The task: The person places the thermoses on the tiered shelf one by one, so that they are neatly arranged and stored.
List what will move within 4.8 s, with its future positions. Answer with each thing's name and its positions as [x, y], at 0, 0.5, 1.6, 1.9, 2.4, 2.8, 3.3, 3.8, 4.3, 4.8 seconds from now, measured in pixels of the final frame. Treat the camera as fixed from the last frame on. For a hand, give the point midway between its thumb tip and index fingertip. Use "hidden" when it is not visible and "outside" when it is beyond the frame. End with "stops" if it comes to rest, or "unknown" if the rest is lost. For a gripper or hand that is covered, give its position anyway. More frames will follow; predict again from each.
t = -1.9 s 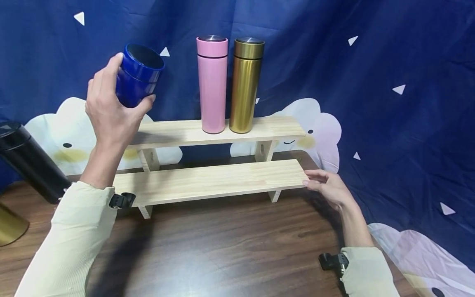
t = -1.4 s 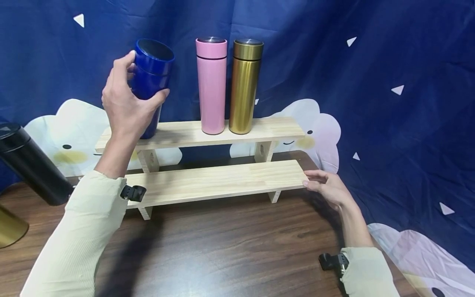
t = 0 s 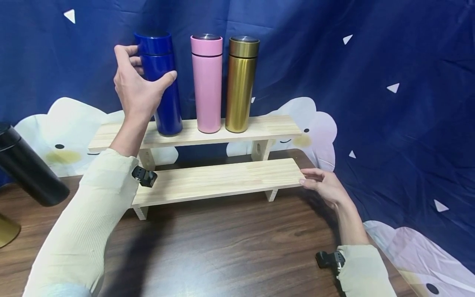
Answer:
left hand: [161, 57] [162, 59] [163, 66] [164, 69] [164, 75] [162, 82] [159, 102] [144, 115] [127, 125] [103, 132]

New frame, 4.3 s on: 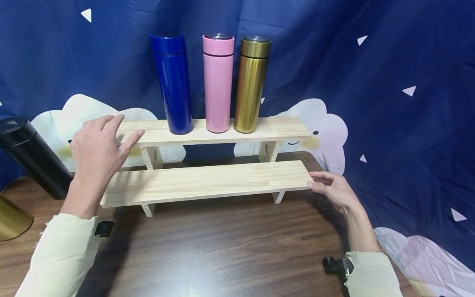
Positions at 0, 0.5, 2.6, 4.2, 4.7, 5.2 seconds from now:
left hand: [138, 123] [115, 129] outside unknown

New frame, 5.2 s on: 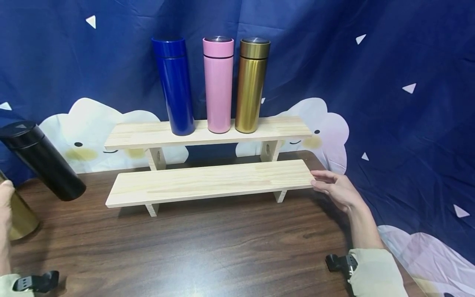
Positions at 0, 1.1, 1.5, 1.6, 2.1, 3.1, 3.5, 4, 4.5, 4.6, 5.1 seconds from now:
gold thermos: [15, 210] [49, 178] [67, 175] [72, 173] [95, 165] [133, 155] [149, 149] [166, 145] [183, 142] [188, 141] [200, 139]
left hand: [15, 179] [54, 161] [77, 158] [82, 157] [106, 153] [144, 145] [162, 140] [178, 135] [194, 132] [198, 131] [207, 125]

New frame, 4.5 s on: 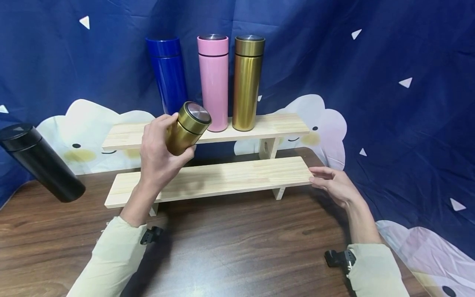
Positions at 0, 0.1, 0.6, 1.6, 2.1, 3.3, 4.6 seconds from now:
gold thermos: [179, 141] [184, 140] [196, 138] [219, 138] [227, 139] stops
left hand: [190, 131] [194, 130] [203, 124] [223, 120] [230, 122] [234, 124] [190, 131]

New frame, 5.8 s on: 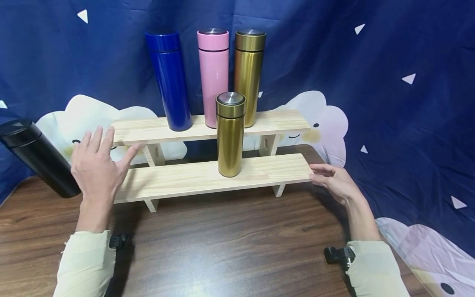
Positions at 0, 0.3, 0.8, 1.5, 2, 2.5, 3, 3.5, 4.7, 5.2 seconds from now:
black thermos: [45, 160] [45, 160] [45, 160] [45, 160] [44, 159] [45, 158] [45, 159] [45, 160] [70, 151] [89, 148]
left hand: [131, 136] [113, 141] [60, 144] [34, 148] [35, 148] [33, 147] [35, 147] [35, 146] [78, 134] [104, 133]

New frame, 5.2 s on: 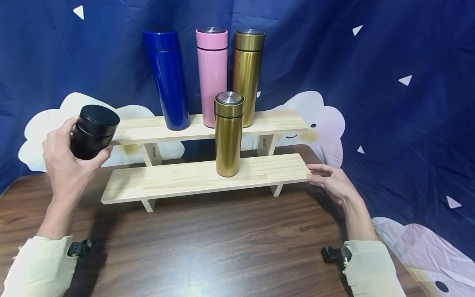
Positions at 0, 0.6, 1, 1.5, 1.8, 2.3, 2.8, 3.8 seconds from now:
black thermos: [85, 148] [104, 146] [117, 144] [137, 141] [151, 138] [170, 133] [183, 133] [191, 133]
left hand: [100, 132] [120, 132] [135, 132] [157, 129] [170, 128] [186, 119] [193, 113] [195, 112]

